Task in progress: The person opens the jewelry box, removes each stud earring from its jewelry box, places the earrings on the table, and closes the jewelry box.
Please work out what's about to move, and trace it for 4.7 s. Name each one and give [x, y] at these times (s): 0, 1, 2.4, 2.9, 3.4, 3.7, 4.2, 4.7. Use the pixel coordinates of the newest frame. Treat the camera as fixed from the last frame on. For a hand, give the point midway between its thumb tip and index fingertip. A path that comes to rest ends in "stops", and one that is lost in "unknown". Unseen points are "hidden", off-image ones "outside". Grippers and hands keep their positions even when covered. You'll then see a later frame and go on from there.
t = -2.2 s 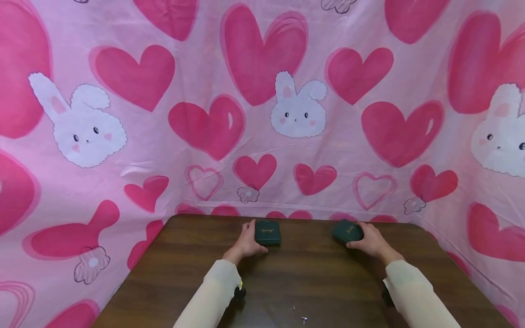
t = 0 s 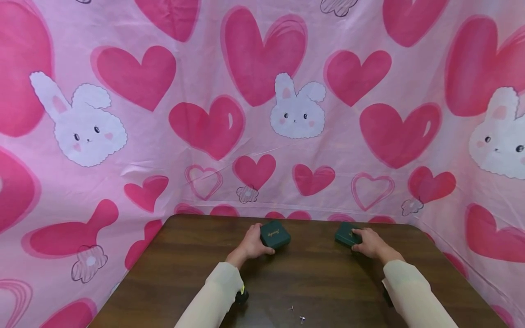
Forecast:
dark green jewelry box base: [276, 241] [290, 251] [302, 275] stops
dark green box lid with gold lettering: [275, 234] [288, 244] [301, 266] stops
left hand: [269, 240] [283, 251] [296, 271] stops
right hand: [355, 242] [351, 245] [317, 256] [303, 267] [301, 273] stops

